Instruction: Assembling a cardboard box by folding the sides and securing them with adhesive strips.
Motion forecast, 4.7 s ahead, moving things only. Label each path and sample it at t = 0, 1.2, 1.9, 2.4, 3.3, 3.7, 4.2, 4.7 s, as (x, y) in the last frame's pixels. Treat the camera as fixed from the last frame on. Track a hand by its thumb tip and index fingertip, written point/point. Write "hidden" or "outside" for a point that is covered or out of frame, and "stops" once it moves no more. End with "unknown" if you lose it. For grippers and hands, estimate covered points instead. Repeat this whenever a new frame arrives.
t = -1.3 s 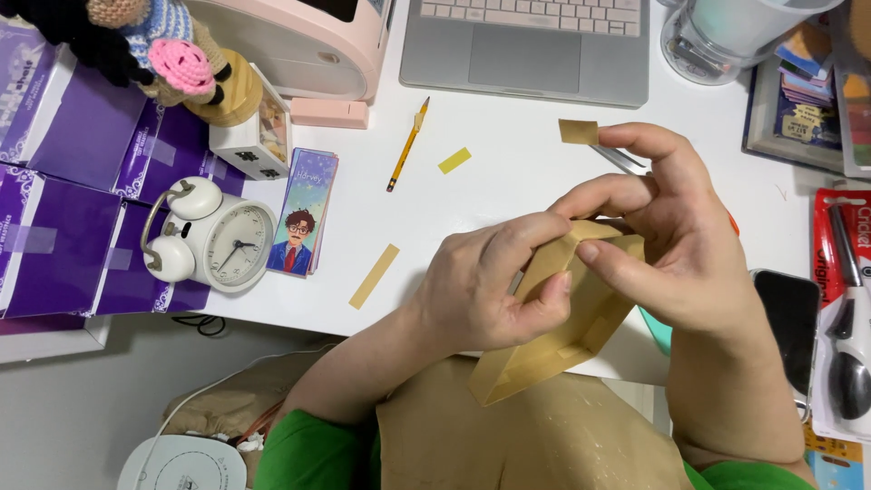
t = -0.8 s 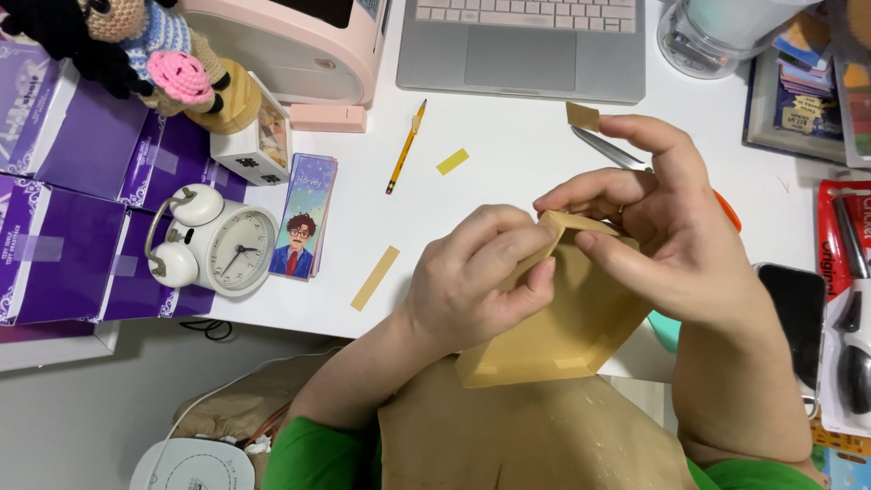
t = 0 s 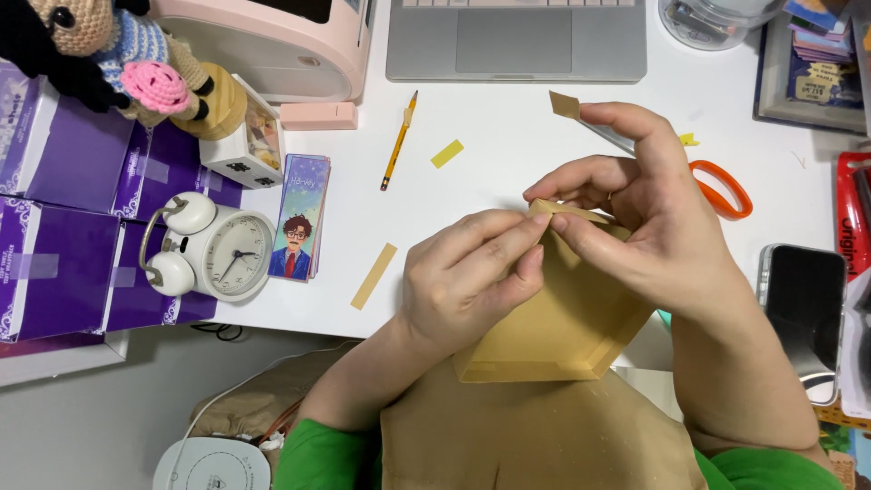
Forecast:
shallow brown cardboard box: (558, 302) (558, 290) (562, 293) (565, 294) (566, 273) (564, 278) (555, 276) (544, 277)
short brown tape piece: (565, 105) (561, 104) (560, 106) (567, 110) (585, 85) (584, 69) (602, 61) (589, 65)
left hand: (531, 236)/(540, 219) (528, 222)/(514, 220) (546, 230)/(539, 232) (549, 230)/(542, 235) (512, 192)/(528, 177) (520, 181)/(511, 199) (529, 174)/(523, 177) (511, 176)/(503, 198)
right hand: (558, 221)/(580, 121) (559, 207)/(577, 116) (574, 220)/(578, 120) (573, 227)/(586, 123) (588, 194)/(588, 100) (582, 199)/(590, 93) (578, 195)/(605, 83) (572, 190)/(594, 89)

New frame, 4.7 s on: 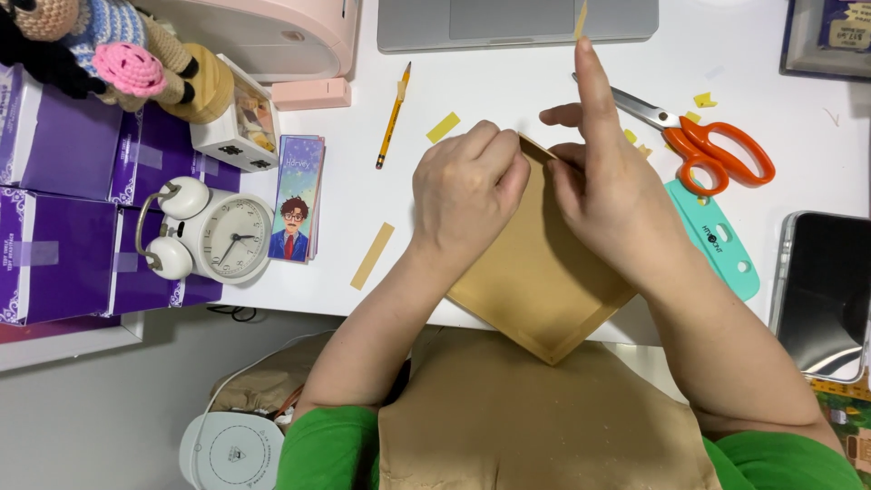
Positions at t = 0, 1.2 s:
shallow brown cardboard box: (539, 253) (515, 257)
short brown tape piece: (581, 19) (496, 100)
left hand: (505, 147)/(496, 171) (485, 186)/(477, 173)
right hand: (569, 160)/(585, 46) (519, 166)/(501, 106)

